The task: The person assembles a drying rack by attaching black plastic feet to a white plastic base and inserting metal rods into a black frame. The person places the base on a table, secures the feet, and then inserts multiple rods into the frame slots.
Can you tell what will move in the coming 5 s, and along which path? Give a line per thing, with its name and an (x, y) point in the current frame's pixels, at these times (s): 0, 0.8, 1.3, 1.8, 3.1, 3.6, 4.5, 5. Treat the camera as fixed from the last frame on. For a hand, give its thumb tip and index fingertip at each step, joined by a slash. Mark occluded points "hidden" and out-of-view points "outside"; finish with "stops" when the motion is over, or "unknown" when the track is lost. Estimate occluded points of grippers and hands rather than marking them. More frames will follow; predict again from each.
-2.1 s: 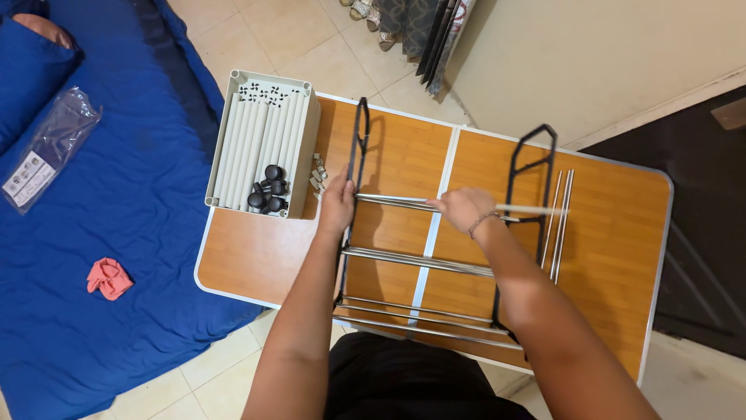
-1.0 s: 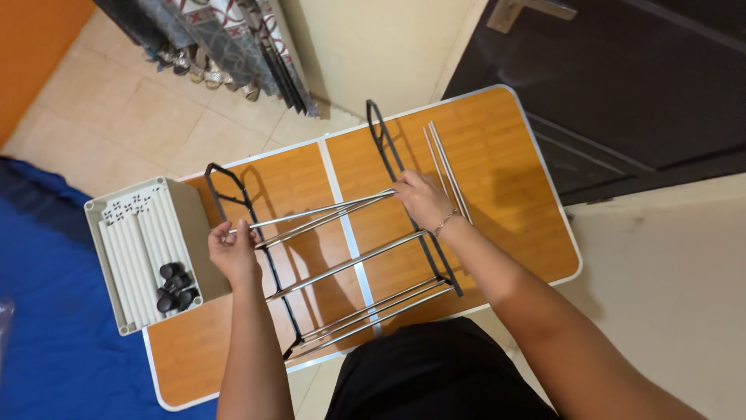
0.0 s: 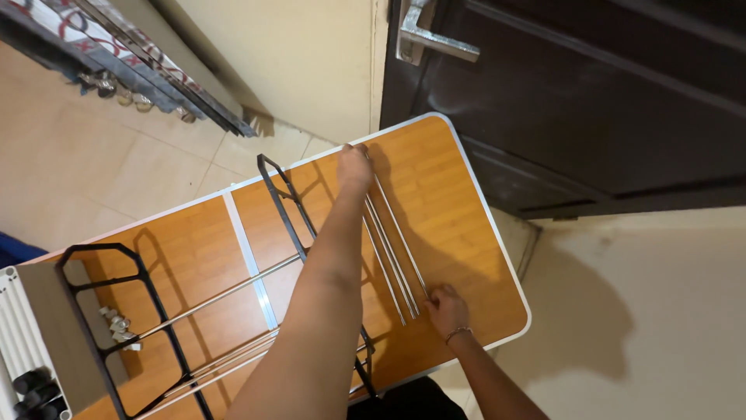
silver metal rod: (397, 228) (393, 230) (388, 256) stops
silver metal rod: (239, 365) (239, 365) (239, 365) (250, 350) (253, 350) (251, 346) (251, 354) (250, 354)
black rack frame with metal crossbars: (227, 327) (227, 327) (227, 327) (237, 330) (238, 335) (239, 327) (234, 341) (228, 346)
left hand: (369, 159)/(366, 150) (365, 162)/(355, 144) (270, 264)/(258, 247) (303, 322)/(310, 306) (334, 314)/(335, 306) (334, 312)/(336, 302) (340, 312)/(336, 308) (338, 314)/(333, 308)
right hand: (425, 302)/(434, 300) (418, 298)/(427, 289) (388, 282)/(393, 269) (359, 275)/(355, 276) (353, 282)/(348, 287) (351, 280)/(347, 286) (353, 284)/(348, 293) (354, 290)/(345, 295)

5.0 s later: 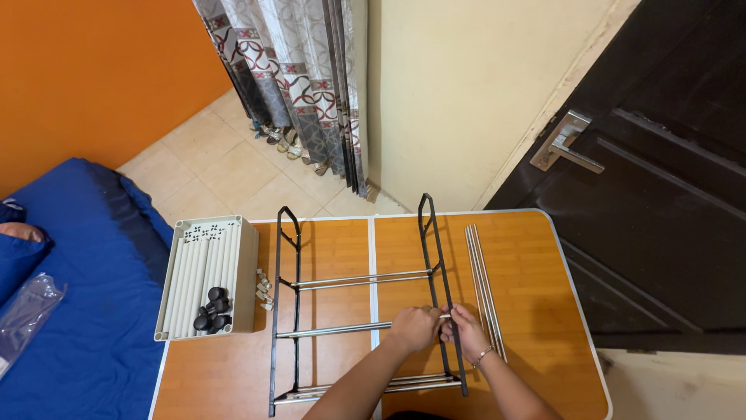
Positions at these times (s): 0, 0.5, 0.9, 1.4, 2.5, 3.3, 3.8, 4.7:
silver metal rod: (364, 327) (366, 327) (366, 326) (380, 323) (373, 331) stops
black rack frame with metal crossbars: (364, 304) (365, 307) (364, 306) (360, 311) (353, 317) stops
left hand: (442, 320)/(434, 317) (440, 320)/(439, 313) (408, 324)/(402, 317) (303, 334)/(309, 327) (295, 322)/(280, 301) (295, 339)/(284, 304) (289, 341)/(292, 306) (286, 339)/(289, 305)
right hand: (452, 310)/(443, 312) (453, 310)/(443, 310) (455, 309)/(447, 305) (464, 301)/(456, 300) (342, 334)/(346, 329) (341, 331)/(347, 334) (337, 333)/(346, 339) (351, 333)/(364, 330)

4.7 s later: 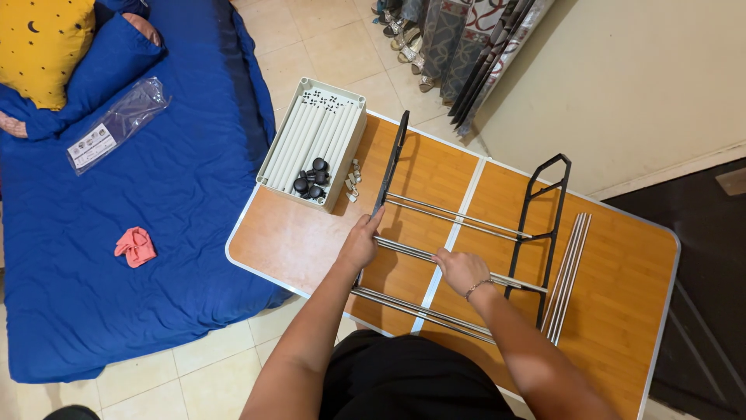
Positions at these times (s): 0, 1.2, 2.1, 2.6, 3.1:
silver metal rod: (460, 266) (464, 259) (464, 262) (465, 259) (477, 271)
right hand: (432, 258)/(443, 262) (438, 261)/(447, 256) (440, 252)/(447, 261) (455, 259)/(461, 261) (473, 268)/(483, 284)

